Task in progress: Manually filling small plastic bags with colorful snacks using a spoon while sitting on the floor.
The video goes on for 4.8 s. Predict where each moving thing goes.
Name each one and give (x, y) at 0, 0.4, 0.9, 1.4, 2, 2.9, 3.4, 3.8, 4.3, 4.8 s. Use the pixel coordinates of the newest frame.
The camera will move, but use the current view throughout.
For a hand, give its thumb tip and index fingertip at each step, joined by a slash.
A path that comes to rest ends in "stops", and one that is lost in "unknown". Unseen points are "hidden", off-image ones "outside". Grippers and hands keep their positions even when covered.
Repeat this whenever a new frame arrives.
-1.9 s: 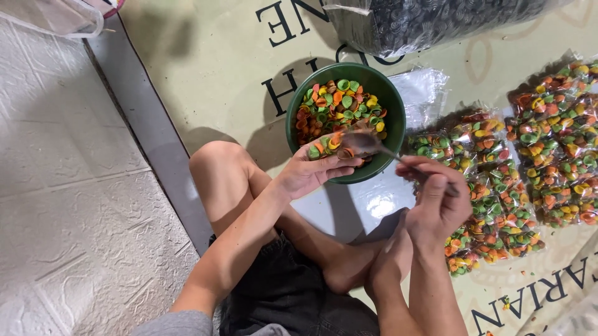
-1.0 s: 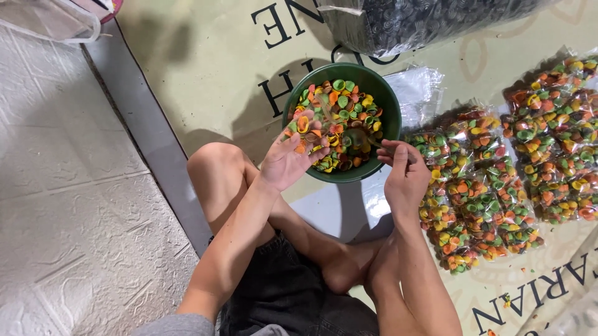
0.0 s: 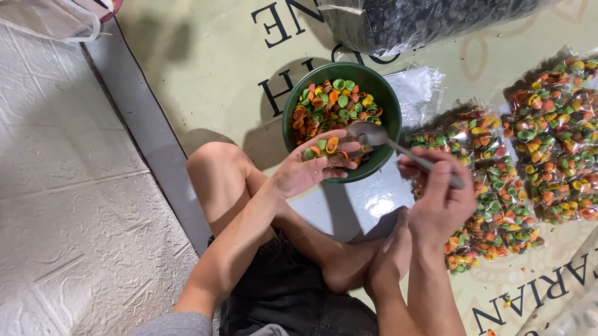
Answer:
metal spoon: (397, 147) (400, 149) (360, 149) (378, 152) (389, 153) (348, 166) (363, 156) (362, 153) (358, 153) (349, 163)
small clear snack bag: (334, 149) (307, 128) (292, 123) (305, 127) (334, 151) (317, 136) (298, 124) (297, 121) (301, 120) (303, 122)
left hand: (323, 160)/(343, 132) (291, 128)/(307, 113) (277, 119)/(288, 105) (290, 128)/(303, 111) (323, 159)/(345, 138) (296, 142)/(321, 119) (276, 119)/(298, 105) (279, 124)/(287, 112) (280, 121)/(291, 105) (283, 124)/(294, 106)
right hand: (446, 160)/(429, 150) (455, 171)/(431, 157) (396, 147)/(378, 146) (432, 150)/(412, 147) (436, 168)/(415, 162) (361, 158)/(357, 168) (391, 151)/(375, 155) (399, 149)/(382, 149) (390, 150)/(374, 151) (381, 154)/(366, 155)

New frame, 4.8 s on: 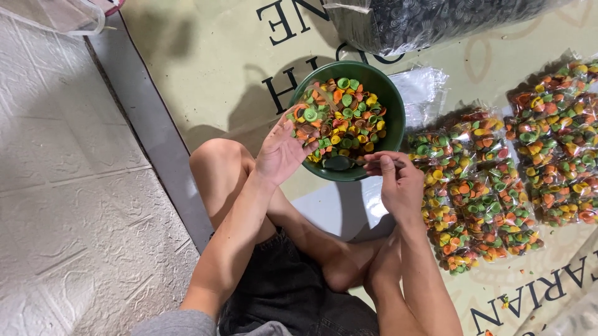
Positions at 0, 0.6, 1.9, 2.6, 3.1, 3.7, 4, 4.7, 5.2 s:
metal spoon: (355, 163) (354, 161) (365, 162) (411, 149) (397, 157) (343, 163) (370, 152) (369, 153) (379, 166)
small clear snack bag: (309, 120) (312, 122) (316, 124) (346, 151) (313, 127) (296, 120) (302, 122) (316, 126) (339, 149)
left hand: (289, 123)/(301, 105) (290, 125)/(302, 104) (294, 129)/(308, 106) (324, 162)/(350, 133) (297, 133)/(315, 111) (279, 123)/(292, 103) (284, 125)/(300, 101) (296, 131)/(316, 105) (321, 153)/(338, 130)
right hand: (387, 154)/(372, 155) (378, 156)/(364, 159) (399, 150)/(385, 155) (452, 162)/(443, 156) (449, 156)/(431, 162) (350, 164)/(344, 160) (384, 150)/(377, 148) (370, 146)/(375, 148) (371, 176)/(406, 137)

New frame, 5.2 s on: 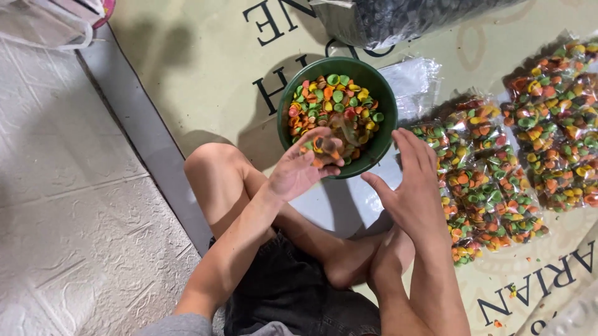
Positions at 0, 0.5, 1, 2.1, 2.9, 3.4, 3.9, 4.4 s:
small clear snack bag: (329, 147) (365, 168) (377, 182) (431, 195) (430, 197) (462, 200) (454, 201) (449, 194)
left hand: (311, 152)/(327, 129) (353, 175)/(362, 154) (371, 165)/(381, 159) (423, 232)/(438, 185) (415, 199)/(426, 187) (428, 217)/(429, 211) (438, 206)/(433, 201) (442, 212)/(436, 202)
right hand: (361, 173)/(395, 132) (382, 166)/(382, 162) (398, 169)/(396, 164) (453, 177)/(438, 183) (431, 209)/(440, 184) (480, 201)/(488, 189) (466, 193)/(473, 191) (463, 187)/(467, 186)

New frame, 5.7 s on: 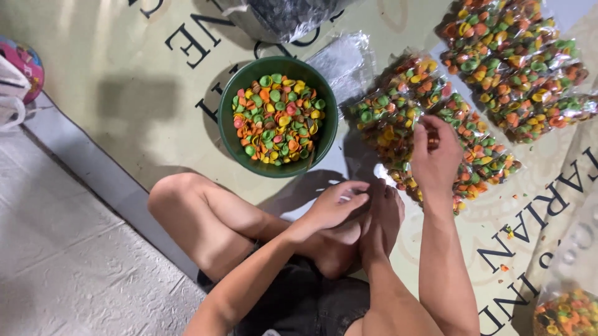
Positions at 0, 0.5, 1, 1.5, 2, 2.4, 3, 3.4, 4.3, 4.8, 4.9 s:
small clear snack bag: hidden hidden hidden (352, 58) (360, 64) (361, 72) (387, 70) (414, 81) (301, 137) (288, 154) (287, 159)
empty clear plastic bag: hidden hidden hidden hidden hidden (356, 72) (363, 57) (350, 56) hidden hidden hidden
left hand: (365, 200)/(366, 186) (345, 211)/(349, 196) (192, 201)/(223, 177) (202, 197)/(233, 168) (294, 147)/(292, 130) (346, 74)/(349, 65) (360, 54)/(352, 60) (342, 53)/(339, 42) (300, 143)/(295, 130) (287, 162)/(289, 152) (293, 168)/(289, 157)
right hand: (418, 125)/(421, 119) (419, 127)/(425, 115) (342, 65)/(341, 67) (361, 60)/(362, 57) (373, 56)/(378, 60) (368, 75)/(377, 78) (422, 63)/(417, 58) (450, 72)/(443, 67) (310, 143)/(327, 102) (306, 141)/(305, 136) (302, 140)/(303, 128)

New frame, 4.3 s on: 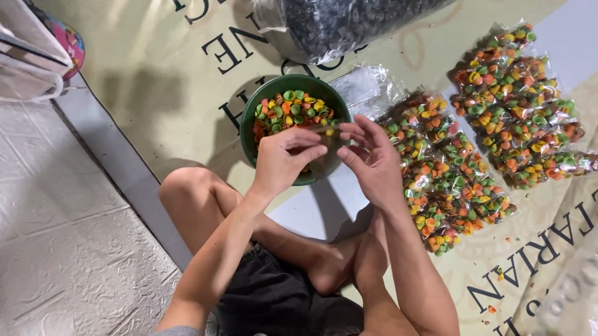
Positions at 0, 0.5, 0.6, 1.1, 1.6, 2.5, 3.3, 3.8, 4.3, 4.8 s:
metal spoon: (322, 172) (322, 172) (322, 172) (322, 172) (322, 172) (322, 172) (338, 162) (345, 154) (342, 156) (365, 143)
small clear snack bag: (327, 145) (313, 159) (311, 163) (303, 178) (293, 211) (286, 204) (247, 174) (248, 174) (256, 166) (276, 145)
left hand: (325, 150)/(321, 138) (311, 166)/(313, 157) (316, 172)/(312, 161) (307, 182)/(306, 167) (292, 212)/(306, 197) (292, 220)/(291, 173) (267, 191)/(260, 162) (266, 189)/(258, 160) (273, 182)/(264, 151) (291, 164)/(281, 132)
right hand: (336, 151)/(355, 117) (331, 148)/(331, 144) (328, 147)/(331, 136) (308, 180)/(308, 176) (288, 215)/(285, 209) (287, 207)/(273, 192) (331, 160)/(328, 157) (357, 155)/(345, 152) (361, 154)/(349, 152) (402, 138)/(383, 137)

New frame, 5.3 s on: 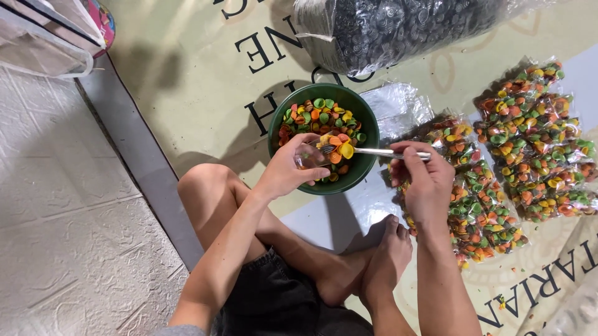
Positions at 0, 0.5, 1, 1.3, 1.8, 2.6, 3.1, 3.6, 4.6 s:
metal spoon: (374, 151) (349, 151) (398, 136) (375, 132) (367, 140) (381, 151) (392, 142) (385, 143) (351, 153)
small clear snack bag: (312, 154) (319, 150) (311, 141) (288, 134) (297, 131) (298, 133) (315, 144) (319, 145) (320, 148)
left hand: (328, 174)/(319, 138) (326, 172)/(323, 138) (305, 151)/(309, 140) (293, 142)/(282, 128) (285, 141)/(288, 120) (290, 138)/(292, 120) (301, 141)/(311, 130) (312, 151)/(314, 130) (314, 147)/(320, 129)
right hand: (412, 150)/(392, 148) (375, 163)/(363, 151) (454, 150)/(429, 138) (390, 138)/(382, 134) (396, 136)/(383, 138) (425, 139)/(404, 142) (443, 134)/(424, 137) (431, 139)/(410, 141) (379, 154)/(364, 150)

